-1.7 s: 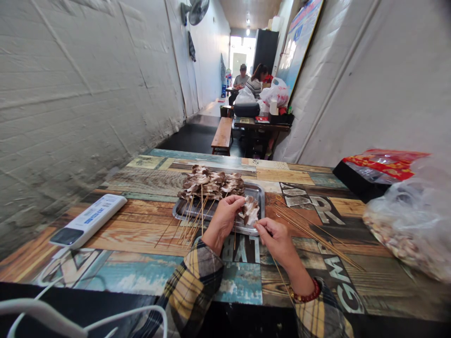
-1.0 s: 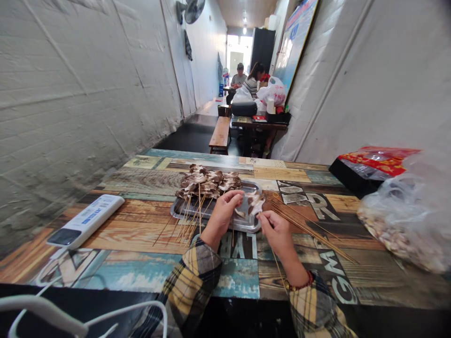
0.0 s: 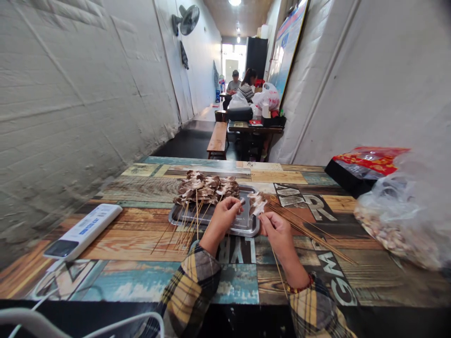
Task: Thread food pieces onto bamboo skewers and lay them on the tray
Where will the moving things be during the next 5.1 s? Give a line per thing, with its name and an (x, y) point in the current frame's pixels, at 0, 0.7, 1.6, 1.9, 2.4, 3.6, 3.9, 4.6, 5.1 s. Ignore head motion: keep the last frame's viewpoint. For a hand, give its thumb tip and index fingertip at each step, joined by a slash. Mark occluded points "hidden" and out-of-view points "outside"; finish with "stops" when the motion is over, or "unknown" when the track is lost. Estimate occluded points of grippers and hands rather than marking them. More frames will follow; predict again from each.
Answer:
mushroom skewer: (259, 208) (253, 212) (246, 218) (245, 218) (245, 218) (245, 218) (246, 218) (247, 217) (242, 218)
left hand: (242, 203)/(242, 206) (240, 202)/(236, 201) (238, 200)/(233, 199) (238, 201)/(233, 200) (239, 202)/(234, 201) (241, 202)/(240, 206) (243, 203)/(240, 208) (246, 205)/(242, 209) (239, 201)/(239, 204)
right hand: (262, 216)/(258, 222) (257, 221)/(254, 227) (250, 227)/(250, 236) (250, 227)/(250, 236) (250, 227)/(251, 236) (249, 226)/(248, 233) (250, 226)/(248, 233) (250, 225)/(246, 228) (250, 237)/(246, 236)

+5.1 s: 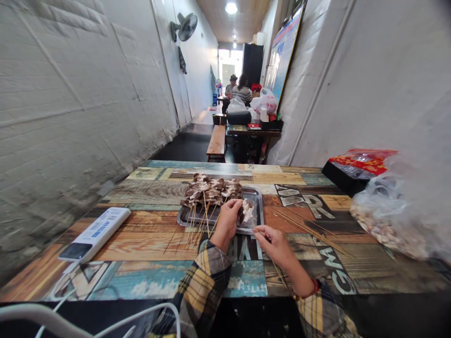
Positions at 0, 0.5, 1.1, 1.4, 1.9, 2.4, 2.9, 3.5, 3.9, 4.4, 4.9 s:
mushroom skewer: (249, 217) (256, 207) (249, 206) (248, 204) (248, 204) (248, 204) hidden hidden hidden hidden hidden
mushroom skewer: hidden hidden hidden (223, 200) (222, 199) (230, 197) (243, 204) stops
mushroom skewer: hidden hidden hidden hidden hidden (199, 196) (199, 196) (199, 196) (198, 196) (226, 196) (226, 204)
left hand: (245, 201)/(245, 204) (244, 200)/(241, 196) (227, 244)/(229, 236) (200, 246)/(207, 242) (200, 226)/(202, 220) (202, 228)/(206, 222) (201, 227)/(205, 222) (184, 222)/(189, 218) (186, 224)/(191, 220) (191, 226)/(195, 223) (191, 225)/(195, 223)
right hand: (256, 235)/(253, 233) (261, 224)/(258, 229) (254, 227)/(253, 221) (253, 236)/(248, 232) (225, 216)/(224, 219) (232, 218)/(231, 216) (245, 229)/(243, 229) (232, 222)/(231, 228) (204, 212)/(201, 222) (231, 221)/(230, 225) (230, 226)/(228, 233)

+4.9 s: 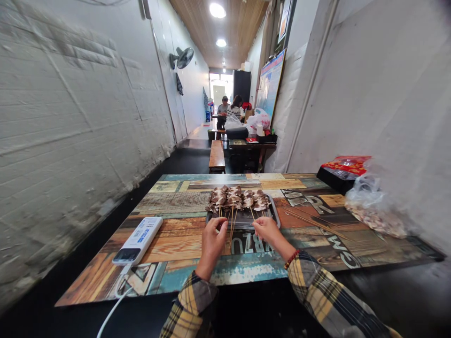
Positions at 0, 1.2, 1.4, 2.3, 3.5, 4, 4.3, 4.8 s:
mushroom skewer: (237, 202) (241, 194) (247, 204) (249, 204) (249, 204) hidden hidden hidden
left hand: (226, 223)/(228, 221) (222, 226)/(220, 221) (222, 227)/(221, 221) (224, 226)/(223, 220) (213, 219)/(208, 213) (213, 218)/(211, 217) (215, 219)/(212, 223) (215, 218)/(215, 223)
right hand: (253, 224)/(252, 230) (243, 217)/(241, 221) (248, 221)/(247, 224) (230, 218)/(228, 226) (238, 220)/(239, 222) (275, 213)/(272, 215) (267, 217)/(267, 218) (266, 220)/(266, 219)

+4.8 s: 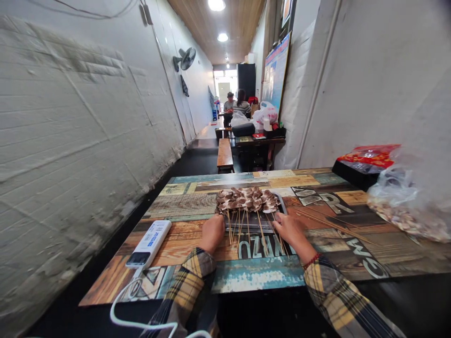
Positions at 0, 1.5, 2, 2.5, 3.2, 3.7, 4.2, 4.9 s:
metal tray of skewers: (250, 213) (231, 215) (236, 206) (214, 198) stops
bunch of bare bamboo skewers: (329, 223) (329, 223) (329, 223) (329, 223) (329, 223) (329, 223) (329, 223) (315, 217)
left hand: (222, 220)/(222, 225) (194, 226)/(198, 217) (202, 215)/(203, 209) (241, 226)/(242, 220) (208, 228)/(211, 226) unknown
right hand: (275, 221)/(275, 220) (269, 222)/(265, 213) (271, 209)/(267, 205) (262, 223)/(260, 215) (271, 231)/(265, 219) (250, 215)/(247, 205) (311, 217)/(313, 201) (324, 227)/(322, 227)

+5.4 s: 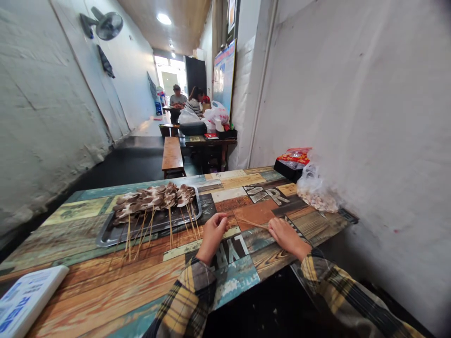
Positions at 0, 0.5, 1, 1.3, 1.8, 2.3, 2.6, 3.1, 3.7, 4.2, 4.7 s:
bunch of bare bamboo skewers: (259, 225) (259, 228) (245, 238) (221, 248) (221, 211) (230, 199) (229, 201) (222, 202) (203, 210) (214, 200) (232, 201)
left hand: (228, 218)/(228, 216) (227, 219)/(228, 218) (209, 210)/(218, 209) (221, 212)/(229, 215) (232, 221)/(232, 229) (228, 218)/(231, 218) (214, 211)/(217, 207) (221, 214)/(224, 211) (219, 212)/(221, 220) (220, 213)/(223, 218) (230, 215)/(230, 224)
right hand: (271, 229)/(270, 230) (272, 228)/(271, 230) (260, 232)/(262, 236) (245, 232)/(250, 236) (235, 219)/(230, 215) unknown

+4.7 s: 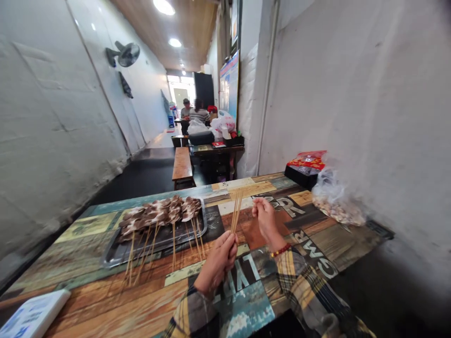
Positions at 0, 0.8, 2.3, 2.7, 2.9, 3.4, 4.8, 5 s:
bunch of bare bamboo skewers: (234, 228) (244, 230) (227, 241) (229, 244) (228, 244) (226, 244) (228, 260) (236, 244)
left hand: (238, 232)/(239, 241) (247, 237)/(246, 247) (236, 224)/(235, 229) (237, 225)/(235, 233) (237, 225)/(233, 233) (233, 219)/(223, 227) (232, 222)/(230, 229) (246, 227)/(242, 235)
right hand: (258, 200)/(254, 200) (254, 198)/(247, 197) (235, 221)/(230, 211) (235, 222)/(227, 215) (234, 223)/(227, 216) (230, 227)/(228, 226) (237, 219)/(235, 225) (243, 206)/(240, 210)

